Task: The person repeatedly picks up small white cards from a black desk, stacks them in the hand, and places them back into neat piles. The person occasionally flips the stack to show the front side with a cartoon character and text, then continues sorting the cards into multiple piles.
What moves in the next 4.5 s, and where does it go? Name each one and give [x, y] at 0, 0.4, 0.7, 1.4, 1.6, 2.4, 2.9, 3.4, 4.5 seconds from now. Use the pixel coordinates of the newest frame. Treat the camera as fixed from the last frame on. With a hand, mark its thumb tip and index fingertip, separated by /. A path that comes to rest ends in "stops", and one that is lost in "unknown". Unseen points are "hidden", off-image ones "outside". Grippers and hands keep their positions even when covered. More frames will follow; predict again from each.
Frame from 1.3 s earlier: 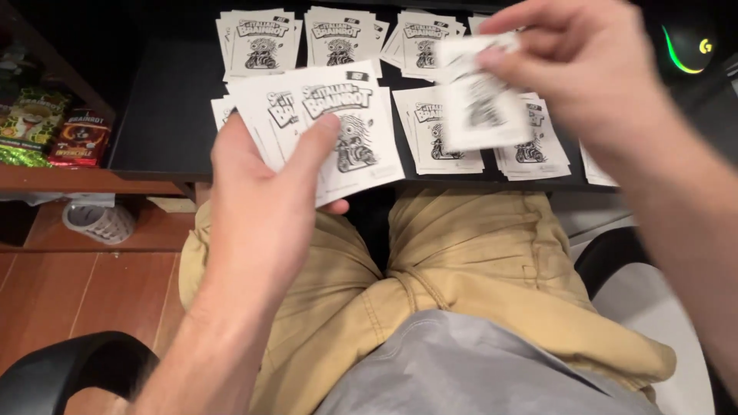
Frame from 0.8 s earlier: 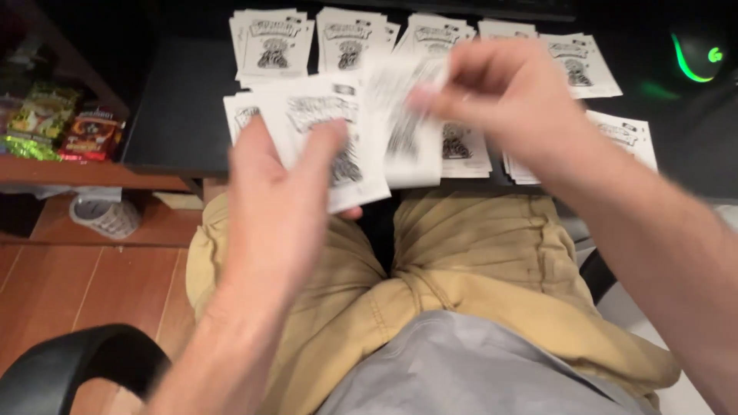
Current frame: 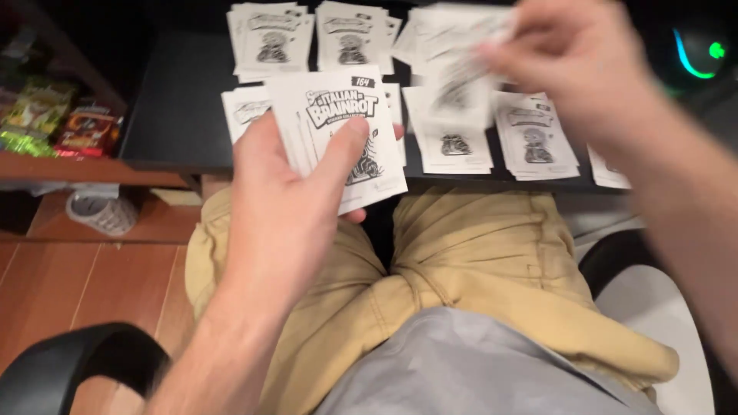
stack of white cartoon cards: [340, 138] [364, 149] [367, 144] [367, 156] [379, 155] [280, 110] [297, 118] [359, 147] [411, 151]
white cartoon card: [459, 69] [585, 56] [576, 60] [576, 60] [576, 60] [576, 60] [576, 60] hidden hidden
white cartoon card: hidden hidden hidden [632, 76] [624, 149] [614, 146] [614, 146] [614, 146] hidden
left hand: [358, 120]/[358, 124] [369, 138]/[369, 140] [376, 134]/[369, 132] [394, 152]/[369, 151] [383, 151]/[378, 149] [312, 91]/[303, 76] [319, 111]/[312, 83] [367, 151]/[346, 142] [423, 161]/[386, 155]
right hand: [480, 54]/[492, 48] [592, 43]/[609, 47] outside/[647, 17] [641, 57]/[650, 31] [617, 135]/[633, 91] [340, 80]/[313, 27] [337, 102]/[365, 93] [582, 60]/[606, 16] [630, 120]/[642, 85]

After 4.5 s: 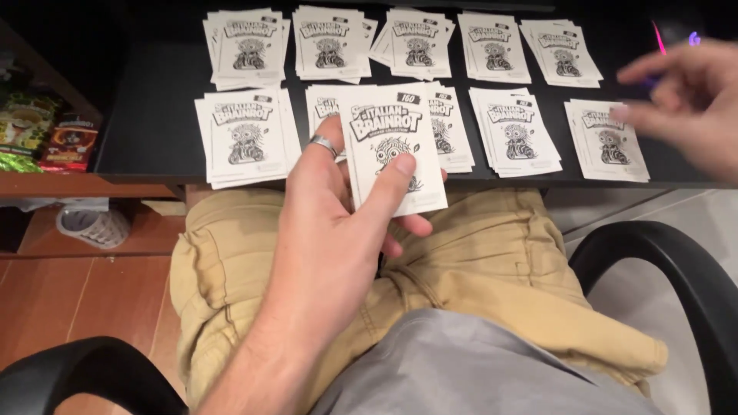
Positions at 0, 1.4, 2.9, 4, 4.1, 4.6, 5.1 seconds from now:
stack of white cartoon cards: [392, 150] [224, 196] [330, 244] [400, 238] [413, 230] [425, 248] [430, 241]
pile of white cartoon cards: [441, 129] [441, 129] hidden [418, 202] hidden hidden hidden
left hand: [403, 158]/[369, 155] [154, 174]/[230, 152] [335, 184]/[368, 176] [418, 198]/[446, 194] [428, 206]/[450, 217] [468, 228]/[464, 220] [444, 214]/[466, 210]
right hand: [612, 110]/[622, 75] [217, 270]/[219, 193] [348, 247]/[343, 151] [419, 213]/[403, 159] [422, 223]/[397, 173] [512, 166]/[498, 131] [525, 171]/[506, 124]

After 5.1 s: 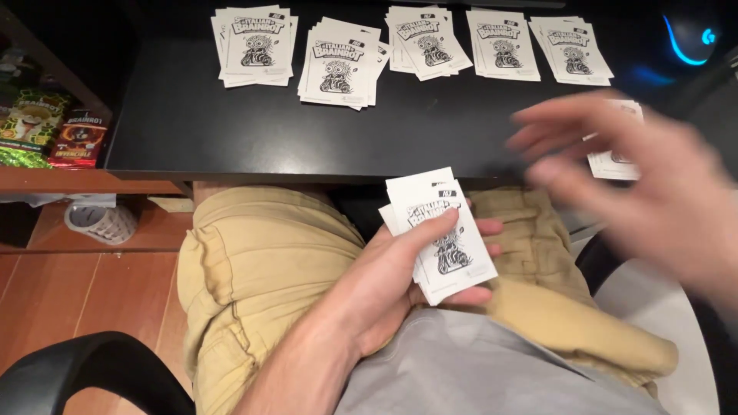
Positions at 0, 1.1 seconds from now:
stack of white cartoon cards: [441, 239] [435, 220]
left hand: [456, 212]/[477, 208] [470, 195]/[479, 182]
right hand: [538, 170]/[520, 123] [475, 185]/[457, 154]

